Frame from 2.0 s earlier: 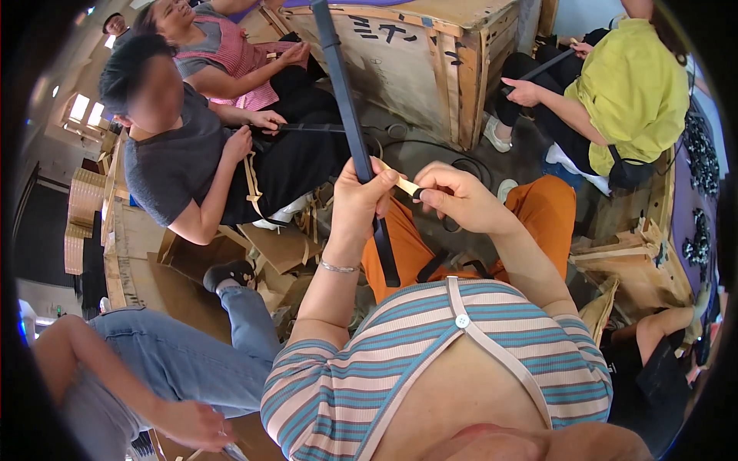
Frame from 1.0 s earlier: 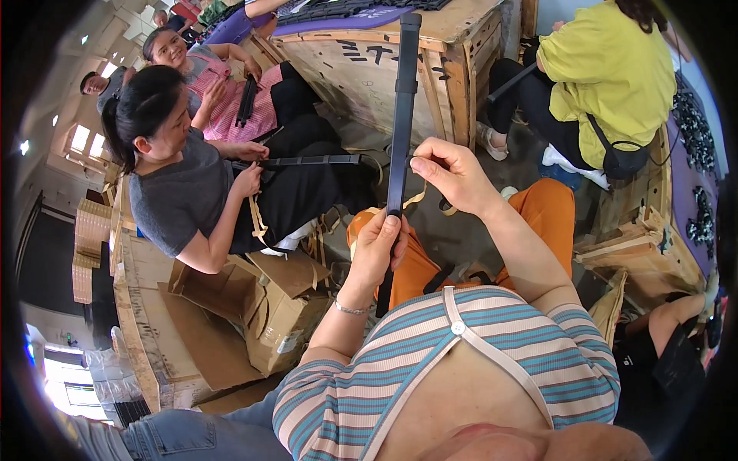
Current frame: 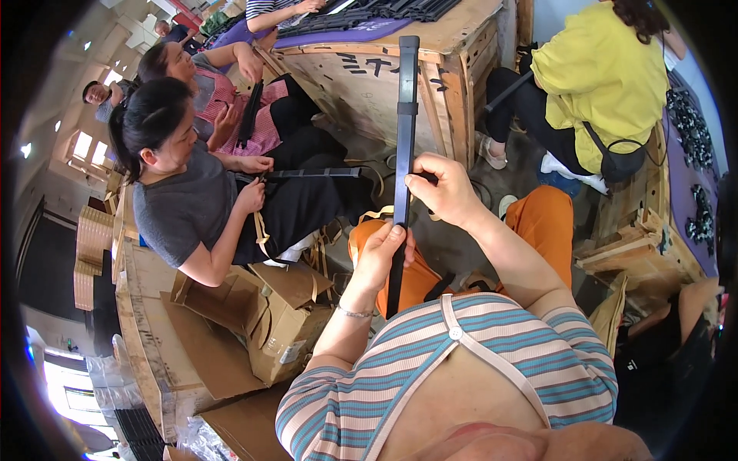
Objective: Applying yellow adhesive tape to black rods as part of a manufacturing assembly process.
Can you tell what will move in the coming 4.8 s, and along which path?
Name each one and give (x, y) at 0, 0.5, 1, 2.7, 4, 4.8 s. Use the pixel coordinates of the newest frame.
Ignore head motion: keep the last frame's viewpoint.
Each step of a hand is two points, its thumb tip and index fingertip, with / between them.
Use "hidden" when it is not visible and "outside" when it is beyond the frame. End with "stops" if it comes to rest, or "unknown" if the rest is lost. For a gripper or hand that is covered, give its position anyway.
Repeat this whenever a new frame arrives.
long black rod: (404, 173) (394, 176) (391, 175) (371, 179) (383, 180) (397, 188)
black tape strip with yellow backing: (424, 179) (417, 192) (420, 193) (430, 202) (399, 211) (404, 185)
left hand: (398, 220)/(409, 237) (388, 222)/(399, 232) (380, 228)/(399, 234) (352, 221)/(382, 233) (369, 224)/(387, 259) (382, 219)/(379, 254)
right hand: (408, 180)/(413, 183) (416, 183)/(424, 188) (420, 186)/(430, 191) (439, 198)/(456, 205) (397, 204)/(394, 205) (398, 201)/(389, 200)

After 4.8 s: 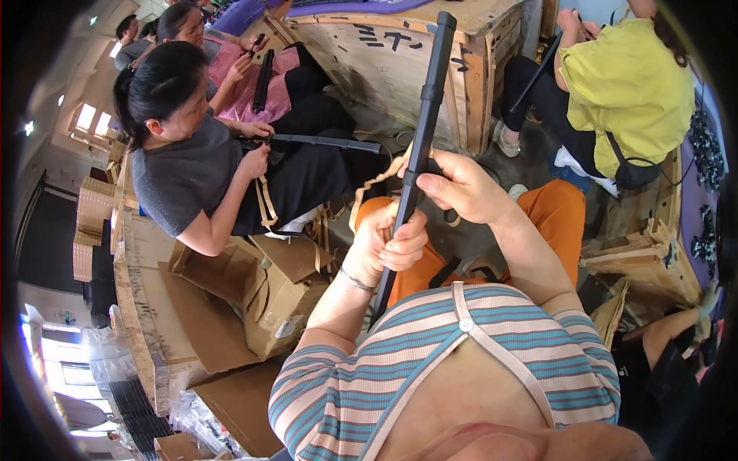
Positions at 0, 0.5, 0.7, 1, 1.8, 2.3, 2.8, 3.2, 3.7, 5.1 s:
long black rod: (416, 167) (455, 152) (456, 142) (388, 133) (394, 141) (411, 148) (414, 145) (407, 137) (388, 153) (408, 158)
black tape strip with yellow backing: (424, 165) (437, 142) (451, 142) (420, 205) (421, 204) (419, 200) (419, 195) (415, 192) (410, 224) (413, 214)
left hand: (398, 198)/(392, 235) (404, 216)/(428, 244) (415, 219)/(423, 233) (398, 192)/(404, 198) (403, 205)/(406, 212) (402, 212)/(410, 221) (405, 208)/(412, 218) (404, 208)/(409, 218) (383, 224)/(391, 229) (407, 242)/(404, 246)
right hand: (418, 181)/(407, 179) (445, 172)/(434, 164) (459, 179)/(448, 164) (421, 225)/(415, 215) (428, 198)/(431, 208) (417, 191)/(426, 195) (416, 188)/(427, 193) (409, 187)/(415, 189) (411, 211)/(416, 221) (410, 212)/(411, 210)

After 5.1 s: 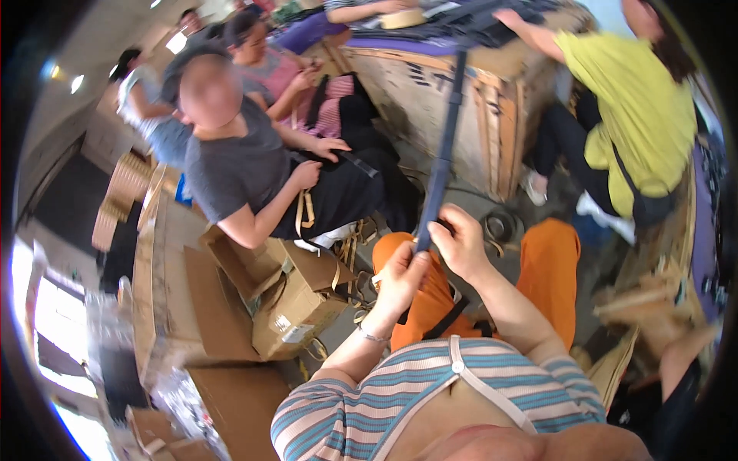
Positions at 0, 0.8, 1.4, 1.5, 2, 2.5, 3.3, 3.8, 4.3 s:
long black rod: (439, 179) (478, 156) (445, 192) (447, 189) (451, 191) (425, 195) (429, 203) (427, 198) (427, 192)
black tape strip with yellow backing: (438, 226) (477, 252) (488, 245) (489, 243) (485, 244) (478, 249) (449, 240) (442, 246) (445, 240)
left hand: (429, 253)/(425, 257) (439, 262)/(431, 254) (420, 247)/(438, 253) (420, 245)/(441, 254) (420, 233)/(445, 263) (402, 236)/(409, 287) (403, 240)/(402, 300) (410, 239)/(422, 281) (416, 239)/(427, 276)
right hand: (435, 224)/(437, 223) (481, 240)/(484, 245) (492, 238)/(498, 244) (492, 235)/(497, 242) (489, 235)/(495, 240) (483, 245)/(492, 248) (458, 242)/(459, 236) (450, 246)/(455, 248) (456, 242)/(457, 244)

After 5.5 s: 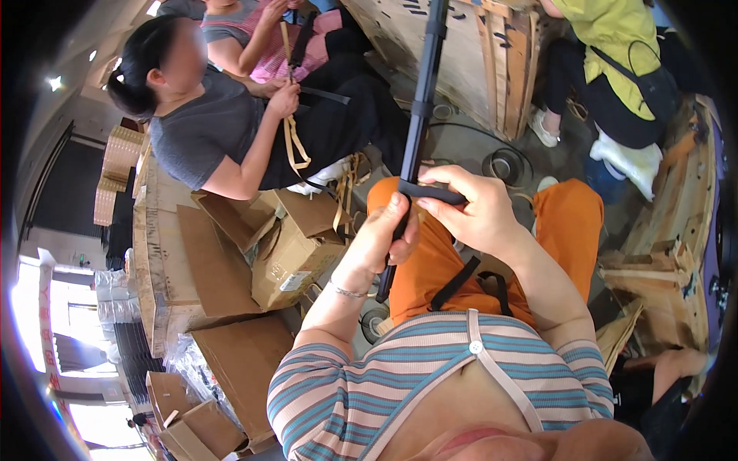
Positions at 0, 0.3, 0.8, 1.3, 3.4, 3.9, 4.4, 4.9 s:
long black rod: (416, 138) (424, 144) (407, 144) (410, 142) (439, 100) (424, 81) (432, 78) (431, 88)
black tape strip with yellow backing: (441, 195) (435, 203) (441, 201) (450, 195) (479, 172) (462, 180) (469, 189) (468, 201)
left hand: (390, 190)/(404, 237) (392, 195)/(404, 244) (378, 190)/(391, 245) (381, 188)/(391, 247) (444, 192)/(438, 191) (460, 191)/(443, 186) (453, 196)/(442, 194) (445, 201)/(437, 202)
right hand: (425, 204)/(424, 178) (426, 206)/(426, 191) (439, 203)/(443, 195) (426, 189)/(419, 183) (522, 146)/(459, 127) (465, 183)/(453, 150) (472, 199)/(463, 169) (481, 206)/(476, 193)

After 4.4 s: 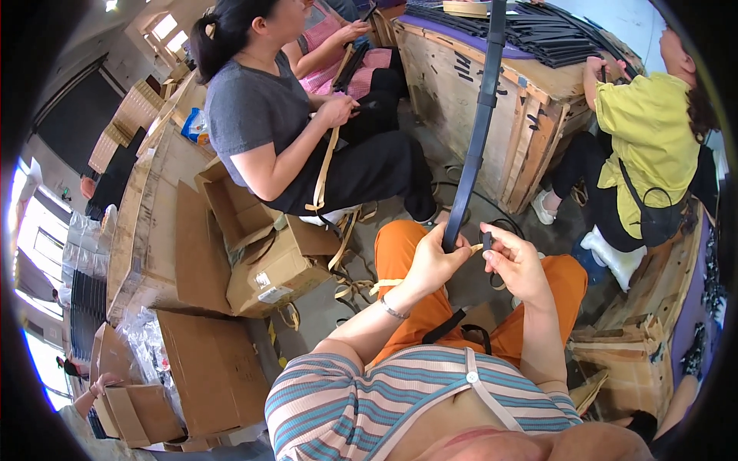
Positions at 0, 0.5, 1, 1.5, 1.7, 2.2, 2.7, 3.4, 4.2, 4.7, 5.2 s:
long black rod: (477, 144) (473, 153) (482, 172) (476, 193) (479, 198) (478, 198) (482, 180) (489, 162) (489, 161) (484, 170) (501, 196)
black tape strip with yellow backing: (483, 244) (480, 255) (488, 264) (472, 267) (468, 260) (465, 258) (463, 256) (464, 242) (456, 248) (456, 253) (477, 262)
left hand: (467, 248)/(459, 244) (460, 251)/(453, 250) (451, 262)/(449, 265) (442, 246)/(454, 258) (432, 240)/(454, 263) (431, 235)/(454, 261) (439, 243)/(452, 261) (446, 234)/(455, 253) (444, 242)/(448, 264) (439, 244)/(443, 270) (453, 244)/(458, 273)
right hand: (486, 253)/(483, 227) (490, 261)/(487, 249) (496, 258)/(492, 256) (474, 257)/(475, 258) (471, 246)/(472, 249) (465, 242)/(465, 248) (461, 237)/(465, 246) (464, 233)/(458, 232) (458, 233)/(456, 234) (462, 240)/(462, 244) (485, 249)/(488, 262)

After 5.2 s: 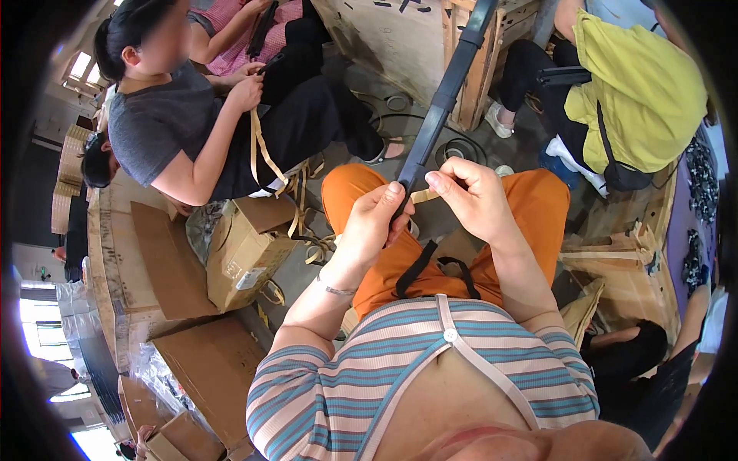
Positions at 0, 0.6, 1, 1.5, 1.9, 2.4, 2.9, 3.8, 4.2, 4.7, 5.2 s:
long black rod: (438, 113) (446, 108) (451, 99) (462, 83) (419, 100) (401, 108) (420, 94) (365, 96) (378, 106) (388, 107) (396, 104)
black tape strip with yellow backing: (427, 194) (431, 196) (422, 203) (417, 201) (414, 188) (422, 188) (413, 183) (402, 183) (409, 185) (398, 177) (397, 173)
left hand: (394, 180)/(409, 210) (399, 180)/(399, 223) (397, 189)/(399, 240) (415, 212)/(406, 172) (391, 192)/(388, 169) (363, 179)/(386, 182) (367, 181)/(392, 194) (351, 172)/(374, 191) (344, 177)/(373, 208) (351, 175)/(377, 213) (360, 173)/(384, 210)
right hand: (431, 177)/(440, 191) (428, 178)/(444, 193) (419, 193)/(409, 183) (415, 187)/(410, 181) (417, 181)/(422, 184) (428, 181)/(432, 192) (416, 176)/(417, 183) (405, 180)/(416, 180) (417, 186)/(432, 190) (398, 181)/(393, 159) (399, 171)/(388, 170)

